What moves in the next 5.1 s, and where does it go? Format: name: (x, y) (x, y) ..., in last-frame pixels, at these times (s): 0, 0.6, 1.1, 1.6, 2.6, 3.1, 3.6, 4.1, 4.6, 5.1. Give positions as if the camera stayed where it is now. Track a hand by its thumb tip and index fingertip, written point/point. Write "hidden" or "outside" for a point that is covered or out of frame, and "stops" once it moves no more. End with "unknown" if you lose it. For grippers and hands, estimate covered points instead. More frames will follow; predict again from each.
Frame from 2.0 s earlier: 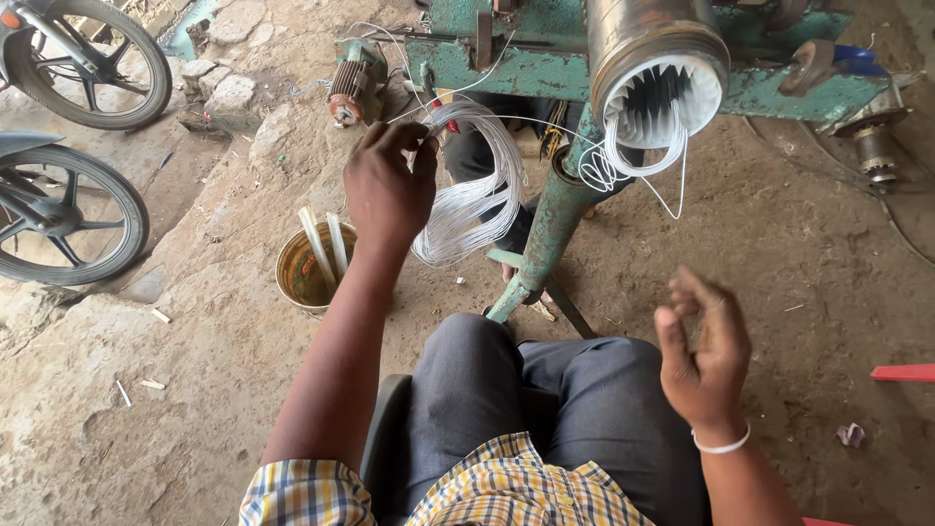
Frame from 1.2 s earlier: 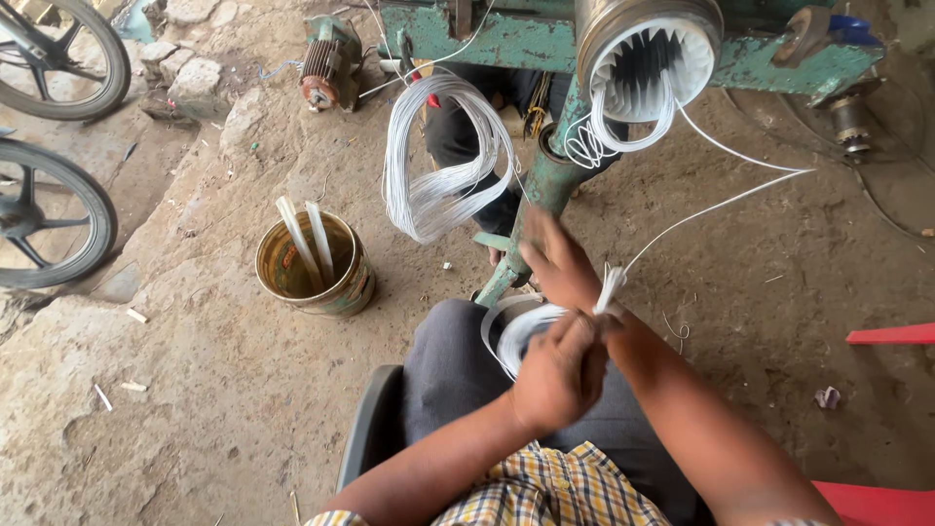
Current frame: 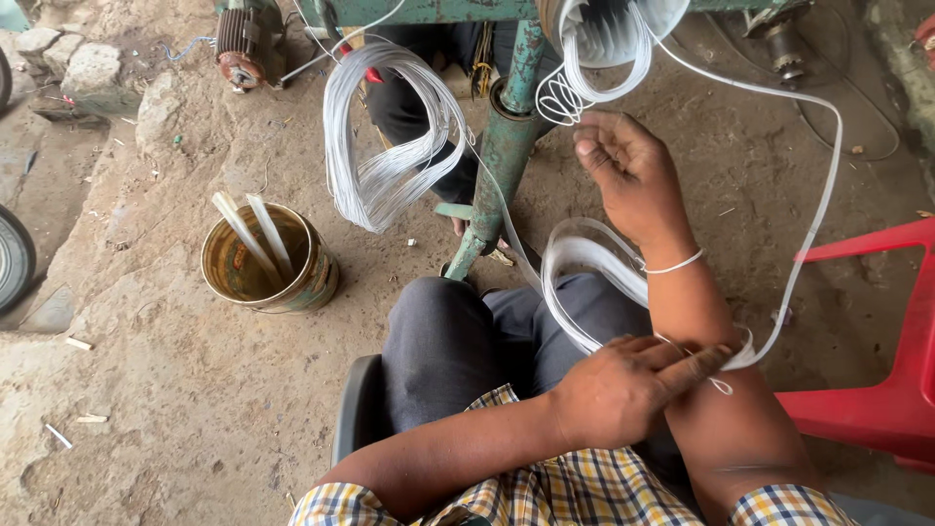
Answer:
white wire coil: (621, 300) (544, 301) (587, 323) (593, 311) (639, 380) (575, 387) (618, 380) (620, 386) (656, 382) (635, 380)
white wire coil: hidden (423, 168) (416, 161) (386, 214) (431, 361) (412, 364) (437, 339) (438, 344) (460, 372) (439, 218)
left hand: (670, 396)/(722, 347) (589, 357)/(601, 303) (397, 241)/(401, 215) (373, 224)/(321, 169) (441, 337)/(437, 297) (427, 350)/(422, 301) (451, 342)/(441, 332) (403, 356)/(416, 319) (441, 380)/(447, 330) (385, 164)/(386, 143)
right hand: (579, 149)/(580, 122) (438, 114)/(452, 108) (435, 77)/(436, 95) (415, 166)/(402, 168) (460, 321)/(476, 301) (459, 312)/(467, 291) (476, 319)/(491, 300) (515, 317)/(512, 292) (512, 343)/(516, 346) (519, 160)/(514, 192)

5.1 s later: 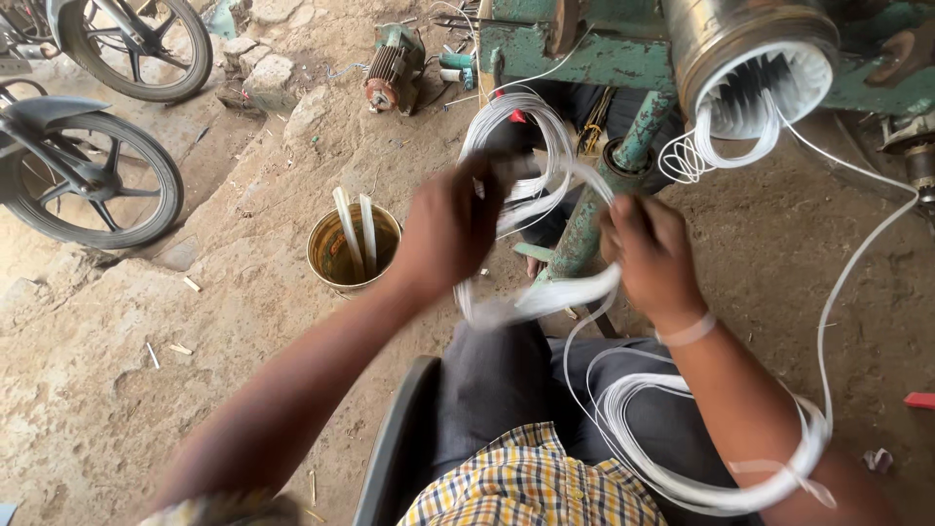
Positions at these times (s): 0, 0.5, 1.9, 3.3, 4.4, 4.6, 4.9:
white wire coil: (694, 446) (672, 384) (726, 415) (730, 451) (600, 367) (651, 424) (668, 459)
white wire coil: (535, 241) (539, 180) hidden hidden hidden hidden hidden
left hand: (503, 183)/(507, 167) (526, 152)/(521, 112) (834, 351)/outside (766, 484)/(795, 432) (514, 258)/(629, 232) (632, 331)/(693, 299) (625, 416)/(712, 405)
right hand: (621, 206)/(608, 236) (592, 159)/(609, 133) (873, 360)/(855, 333) (735, 360)/(918, 298) (630, 482)/(663, 402) (656, 406)/(621, 395) (681, 436)/(652, 377)

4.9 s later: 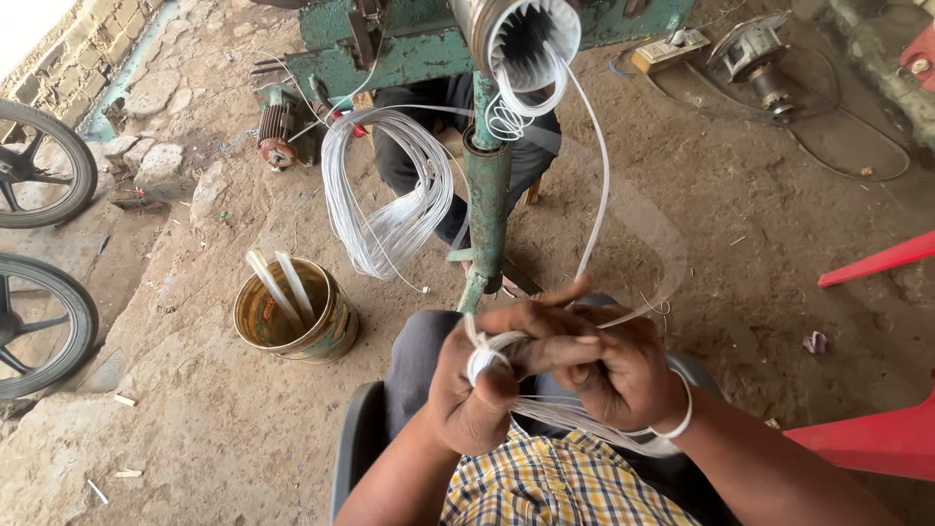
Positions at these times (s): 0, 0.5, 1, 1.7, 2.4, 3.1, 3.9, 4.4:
white wire coil: (555, 402) (481, 383) (497, 339) (549, 343) (563, 350) (586, 314) (587, 316) (542, 319)
left hand: (477, 372)/(580, 337) (307, 403)/(445, 354) (301, 258)/(386, 197) (579, 288)/(564, 274) (524, 324)/(546, 341) (583, 299)/(575, 311) (494, 364)/(479, 338) (609, 330)/(586, 326)
right hand: (568, 377)/(537, 331) (608, 345)/(607, 369) (601, 413)/(594, 334) (612, 283)/(580, 278) (657, 280)/(643, 298) (635, 242)/(625, 270) (720, 207)/(703, 239) (694, 224)/(672, 255)

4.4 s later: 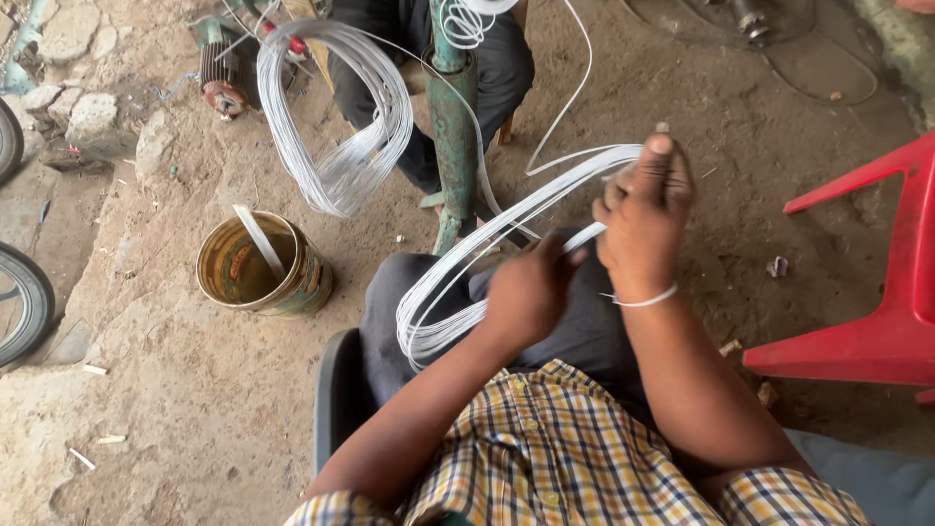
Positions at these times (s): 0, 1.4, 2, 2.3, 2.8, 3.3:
white wire coil: (511, 248) (565, 236) (443, 236) (437, 233) (542, 225) (563, 237)
left hand: (581, 255)/(558, 253) (585, 234)/(593, 213) (199, 193)/(255, 73) (197, 185)/(310, 93) (581, 250)/(573, 235) (555, 243)/(576, 265)
right hand: (667, 133)/(644, 170) (604, 217)/(576, 203) (549, 285)/(549, 195) (571, 276)/(563, 213) (610, 260)/(617, 176) (608, 216)/(574, 203)

